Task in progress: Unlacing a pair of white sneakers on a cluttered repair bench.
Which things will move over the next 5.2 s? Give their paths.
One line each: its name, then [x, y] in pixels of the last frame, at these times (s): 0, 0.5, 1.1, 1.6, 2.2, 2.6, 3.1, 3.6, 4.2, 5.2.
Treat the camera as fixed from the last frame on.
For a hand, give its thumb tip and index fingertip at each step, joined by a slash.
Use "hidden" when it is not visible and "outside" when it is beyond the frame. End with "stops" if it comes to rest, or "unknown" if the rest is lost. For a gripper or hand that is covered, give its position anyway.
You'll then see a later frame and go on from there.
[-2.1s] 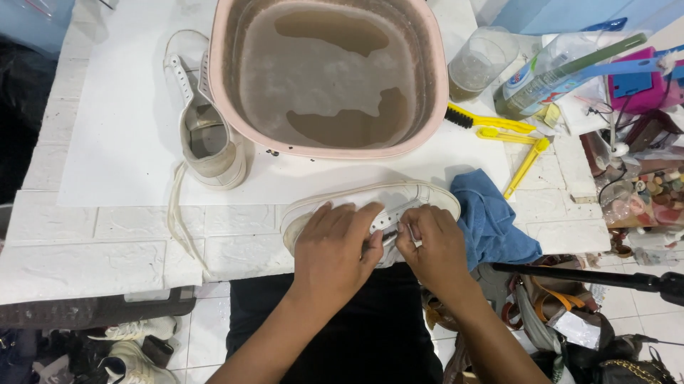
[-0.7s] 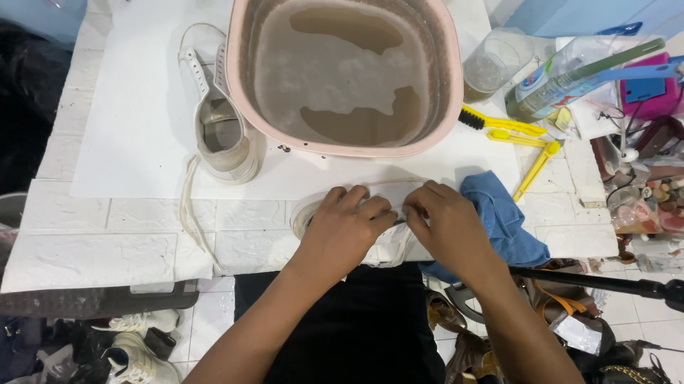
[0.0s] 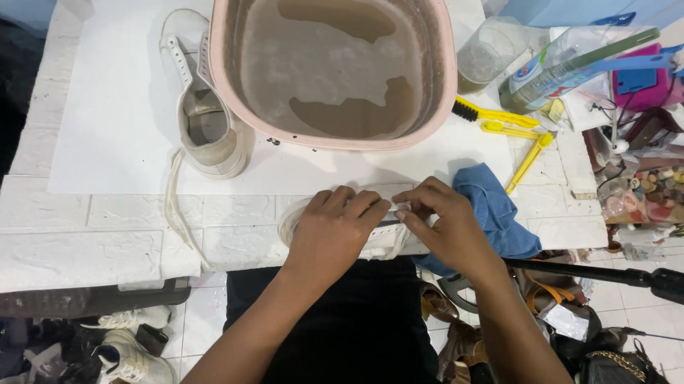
white sneaker: [370, 221] [346, 220] [346, 221] [346, 223] [355, 228] [353, 234] [354, 233] [359, 231] [358, 222] [363, 218]
white shoelace: [398, 222] [380, 213] [381, 208] [384, 209] [393, 226] [397, 219] [450, 216] [404, 230] [356, 273] [351, 261]
left hand: [365, 211]/[381, 208] [339, 211]/[356, 203] [334, 209]/[353, 201] [344, 219]/[360, 211] [352, 226]/[367, 220] [353, 232]/[369, 231] [351, 226]/[365, 226] [357, 229]/[371, 227] [337, 204]/[352, 195] [346, 218]/[351, 213]
right hand: [400, 210]/[395, 197] [401, 182]/[392, 186] [406, 170]/[402, 180] [395, 183]/[394, 192] [391, 214]/[397, 183] [435, 190]/[433, 193] [542, 200]/[533, 206] [394, 227]/[391, 223] [462, 251]/[461, 248] [329, 343]/[315, 324]

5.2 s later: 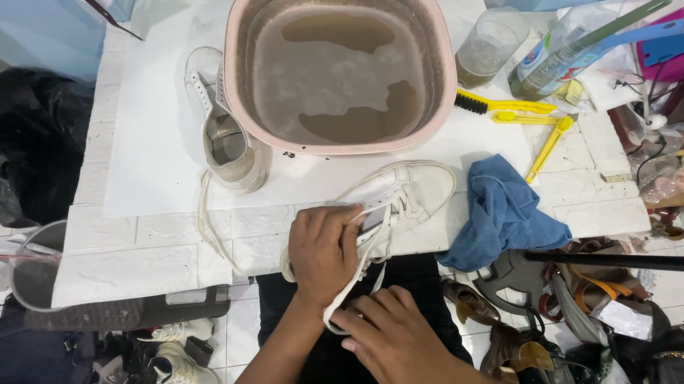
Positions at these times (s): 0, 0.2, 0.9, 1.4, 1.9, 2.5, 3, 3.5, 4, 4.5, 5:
white shoelace: [363, 256] [380, 231] [390, 211] [389, 199] [395, 200] [390, 205] [399, 205] [401, 203] [402, 210] [404, 211] [412, 205]
left hand: [356, 217]/[361, 212] [348, 219]/[351, 214] [392, 231]/[389, 213] [362, 211]/[371, 204] [387, 217]/[388, 205] [388, 218]/[383, 208] [388, 220]/[386, 209] [386, 226]/[389, 209] [346, 215]/[359, 211] [378, 233]/[376, 214] [375, 230]/[377, 212]
right hand: [349, 335]/[335, 318] [389, 282]/[383, 268] [392, 212]/[395, 212] [402, 208]/[394, 207] [405, 201]/[408, 210] [393, 211]/[401, 213] [404, 218]/[408, 212] [410, 208]/[417, 216] [401, 221]/[418, 218] [399, 219]/[407, 218] [411, 221]/[420, 210]

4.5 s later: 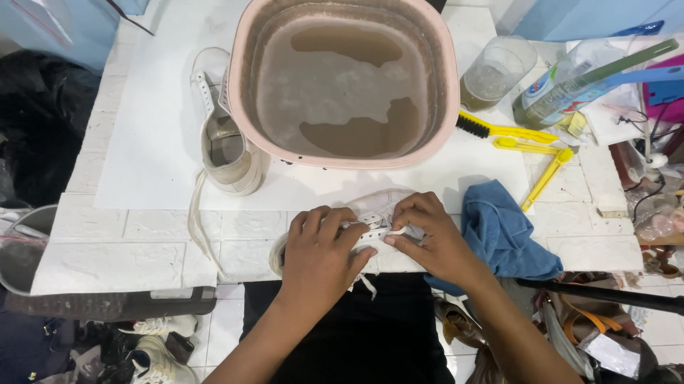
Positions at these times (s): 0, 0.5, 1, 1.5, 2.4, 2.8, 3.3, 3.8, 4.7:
white shoelace: [393, 229] [402, 224] [421, 211] [396, 221] [403, 221] [468, 207] stops
left hand: [364, 250]/[364, 230] [362, 246]/[366, 228] [360, 244]/[363, 228] [361, 247]/[363, 230] [369, 244]/[360, 233] [372, 248]/[367, 240] [369, 251]/[368, 263] [384, 260]/[364, 262] [375, 250]/[371, 253]
right hand: [387, 237]/[396, 237] [398, 240]/[408, 230] [469, 185]/[460, 199] [393, 234]/[395, 230] [394, 240]/[407, 244] [560, 203]/[583, 190] [383, 230]/[392, 230] [390, 225]/[402, 235] [413, 218]/[419, 231]

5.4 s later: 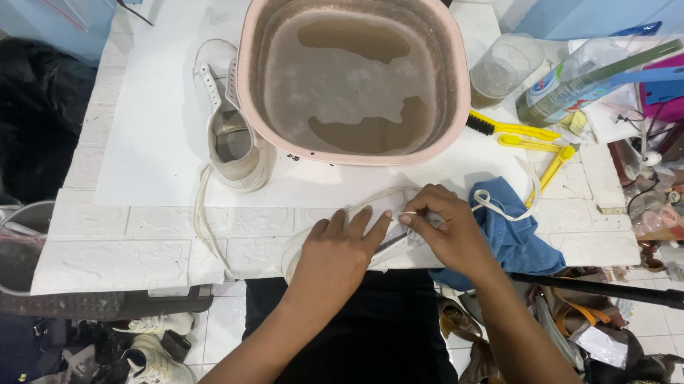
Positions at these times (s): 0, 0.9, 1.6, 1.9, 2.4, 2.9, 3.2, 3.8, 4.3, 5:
white sneaker: [366, 234] [375, 238] stops
white shoelace: [479, 201] [448, 217] [466, 206] [466, 209] [432, 212] [484, 217] [438, 235] [449, 232] [431, 229] [395, 257]
left hand: [357, 238]/[387, 217] [354, 244]/[382, 224] [349, 250]/[384, 227] [348, 249]/[382, 225] [351, 249]/[384, 225] [335, 241]/[365, 219] [353, 242]/[371, 230] [410, 271]/[406, 236] [401, 249]/[396, 237] [389, 240]/[398, 223]
right hand: [403, 213]/[404, 217] [489, 201]/[477, 215] [524, 170]/[521, 183] [526, 182]/[528, 182] [431, 202]/[435, 205] [566, 272]/[560, 276] [505, 297]/[492, 287] [416, 245]/[407, 233] [433, 228]/[433, 232] [414, 223]/[414, 215]

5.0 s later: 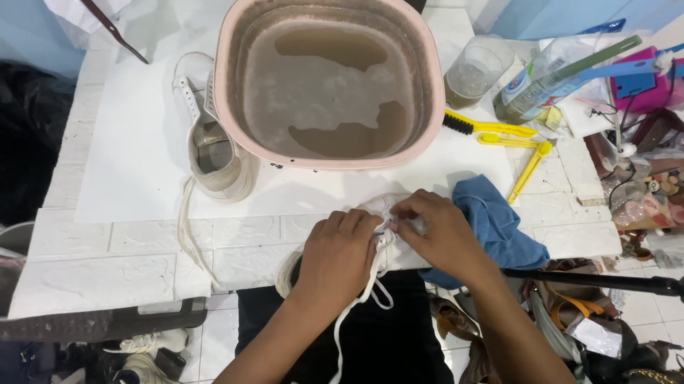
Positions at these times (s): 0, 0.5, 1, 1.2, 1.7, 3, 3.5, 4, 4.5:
white shoelace: [379, 256] [382, 251] [384, 247] [389, 246] [387, 247] [401, 261] [427, 228] [447, 232] [407, 225]
left hand: [371, 240]/[379, 222] [366, 240]/[375, 229] [363, 227]/[371, 223] [371, 229]/[380, 228] [369, 228]/[378, 226] [379, 242]/[384, 240] [377, 244]/[383, 241] [370, 232]/[378, 240] [372, 238]/[381, 240]
right hand: [395, 221]/[395, 213] [403, 213]/[401, 211] [394, 216]/[389, 211] [401, 212]/[395, 216] [407, 219]/[406, 212] [447, 229]/[456, 216] [549, 215]/[538, 216] [565, 236]/[563, 236] [442, 211]/[446, 213]

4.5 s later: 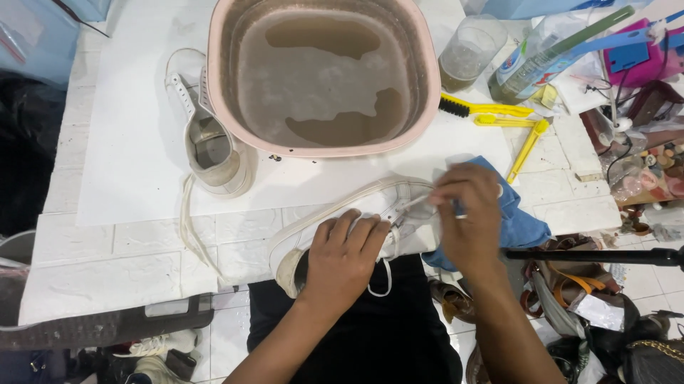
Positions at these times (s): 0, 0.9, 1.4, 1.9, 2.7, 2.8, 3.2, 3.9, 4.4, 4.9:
white shoelace: [408, 208] [410, 207] [390, 220] [394, 231] [398, 228] [404, 227] [415, 225] [412, 215] [386, 208] [451, 209]
left hand: [375, 223]/[383, 224] [374, 234]/[392, 212] [366, 228]/[376, 219] [371, 237]/[381, 233] [383, 240]/[380, 229] [384, 243]/[379, 231] [382, 249]/[379, 232] [405, 237]/[406, 234] [346, 181]/[350, 186] [371, 192]/[360, 186]
right hand: [443, 192]/[447, 194] [384, 249]/[386, 254] [394, 222]/[394, 214] [395, 248]/[415, 239] [401, 239]/[414, 237] [404, 235]/[414, 240] [468, 204]/[473, 225] [414, 227]/[410, 222] [407, 226]/[412, 231] [511, 207]/[510, 198]

